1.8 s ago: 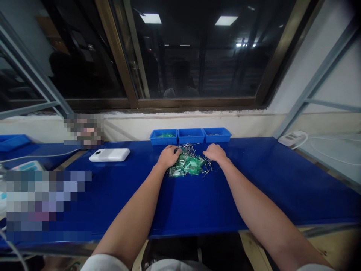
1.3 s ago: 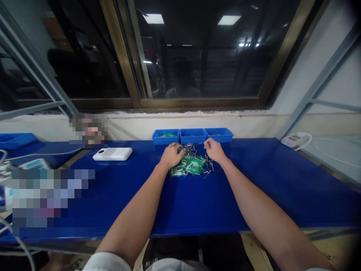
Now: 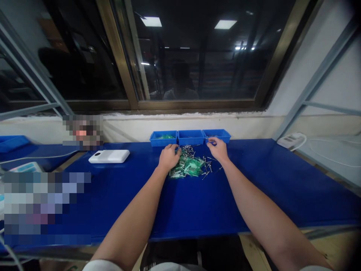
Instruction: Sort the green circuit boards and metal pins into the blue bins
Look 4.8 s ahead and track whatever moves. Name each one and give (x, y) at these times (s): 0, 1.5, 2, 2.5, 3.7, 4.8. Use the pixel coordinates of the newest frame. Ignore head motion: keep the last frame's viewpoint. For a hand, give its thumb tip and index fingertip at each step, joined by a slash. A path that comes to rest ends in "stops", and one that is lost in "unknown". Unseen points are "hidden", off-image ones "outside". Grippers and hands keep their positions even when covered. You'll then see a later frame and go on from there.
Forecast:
metal pin: hidden (207, 154) (191, 150) (194, 150) hidden hidden
left hand: (180, 149)/(179, 146) (180, 148)/(177, 145) (191, 154)/(191, 153) (187, 151)/(187, 153) (176, 148)/(176, 145) (178, 150)/(177, 147)
right hand: (209, 143)/(207, 140) (210, 156)/(208, 156) (192, 151)/(192, 153) (195, 151)/(196, 150) (210, 144)/(213, 134) (204, 156)/(208, 157)

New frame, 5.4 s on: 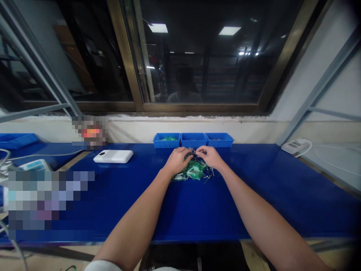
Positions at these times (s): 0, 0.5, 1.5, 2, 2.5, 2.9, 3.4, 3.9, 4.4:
left hand: (192, 156)/(192, 153) (192, 155)/(191, 156) (180, 151)/(179, 152) (176, 150)/(178, 150) (178, 151)/(179, 149) (179, 152)/(180, 150) (190, 155)/(191, 151) (192, 155)/(191, 153) (175, 146)/(174, 152)
right hand: (197, 153)/(196, 154) (198, 152)/(197, 153) (211, 147)/(213, 139) (209, 150)/(215, 138) (211, 148)/(211, 147) (205, 159)/(208, 161) (196, 154)/(197, 155) (198, 151)/(197, 153) (216, 138)/(211, 140)

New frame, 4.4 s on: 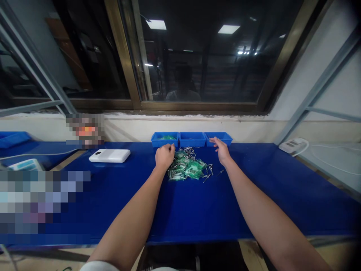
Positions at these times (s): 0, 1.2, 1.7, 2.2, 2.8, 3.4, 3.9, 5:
metal pin: hidden hidden (194, 151) (193, 151) (205, 151) hidden hidden hidden
left hand: (174, 145)/(173, 151) (182, 153)/(184, 147) (194, 157)/(195, 152) (192, 155)/(194, 156) (177, 145)/(180, 144) (186, 136)/(188, 138) (198, 130)/(189, 137) (183, 156)/(182, 152)
right hand: (215, 137)/(210, 139) (201, 156)/(199, 157) (194, 152)/(196, 152) (194, 152)/(196, 153) (204, 150)/(204, 152) (203, 150)/(203, 155) (204, 148)/(203, 155) (202, 154)/(200, 155)

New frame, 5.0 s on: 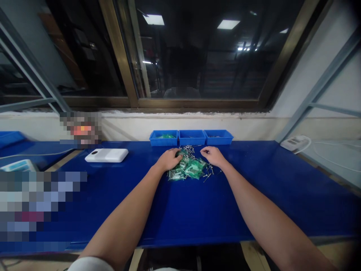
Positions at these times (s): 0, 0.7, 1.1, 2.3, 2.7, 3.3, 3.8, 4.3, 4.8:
metal pin: hidden hidden (207, 152) (195, 152) (197, 152) hidden hidden hidden hidden
metal pin: hidden hidden hidden hidden hidden hidden hidden (206, 151) (192, 151)
left hand: (183, 155)/(182, 150) (182, 153)/(180, 147) (185, 152)/(184, 146) (192, 154)/(189, 157) (192, 155)/(191, 152) (182, 152)/(182, 148) (183, 153)/(182, 148) (183, 153)/(183, 149) (192, 155)/(191, 156)
right hand: (202, 153)/(200, 153) (213, 164)/(211, 164) (211, 154)/(209, 155) (199, 152)/(199, 151) (202, 149)/(199, 150) (215, 145)/(217, 134) (213, 147)/(212, 141) (209, 153)/(208, 154) (193, 153)/(193, 155)

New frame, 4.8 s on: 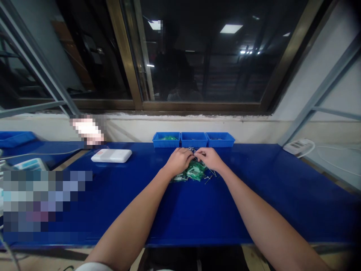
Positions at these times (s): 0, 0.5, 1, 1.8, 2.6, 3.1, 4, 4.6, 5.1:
metal pin: (194, 153) (195, 154) (201, 150) (212, 141) hidden hidden hidden hidden hidden
left hand: (194, 157)/(193, 158) (193, 157)/(192, 158) (189, 154)/(188, 152) (185, 153)/(184, 152) (184, 153)/(183, 152) (184, 154)/(184, 152) (185, 154)/(184, 151) (186, 154)/(183, 151) (187, 157)/(185, 151)
right hand: (195, 155)/(195, 157) (198, 153)/(198, 156) (206, 148)/(204, 150) (213, 144)/(212, 142) (210, 144)/(214, 141) (211, 146)/(215, 141) (209, 147)/(217, 139) (210, 150)/(209, 148) (200, 154)/(199, 148)

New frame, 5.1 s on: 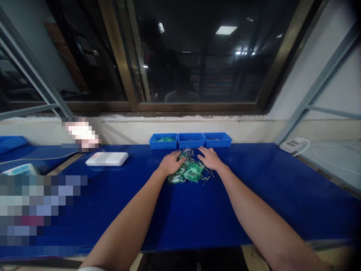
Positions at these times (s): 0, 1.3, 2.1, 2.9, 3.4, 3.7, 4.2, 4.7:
metal pin: hidden (201, 155) (199, 151) (189, 153) (193, 153) (202, 146) hidden hidden
left hand: (185, 158)/(182, 152) (185, 157)/(182, 152) (185, 155)/(179, 148) (187, 153)/(186, 157) (186, 151)/(186, 152) (173, 149)/(173, 151) (173, 148)/(171, 154) (174, 151)/(172, 155)
right hand: (198, 155)/(197, 149) (206, 158)/(203, 157) (202, 152)/(198, 152) (191, 155)/(189, 154) (198, 153)/(196, 154) (206, 149)/(204, 149) (209, 147)/(210, 140) (208, 149)/(211, 139)

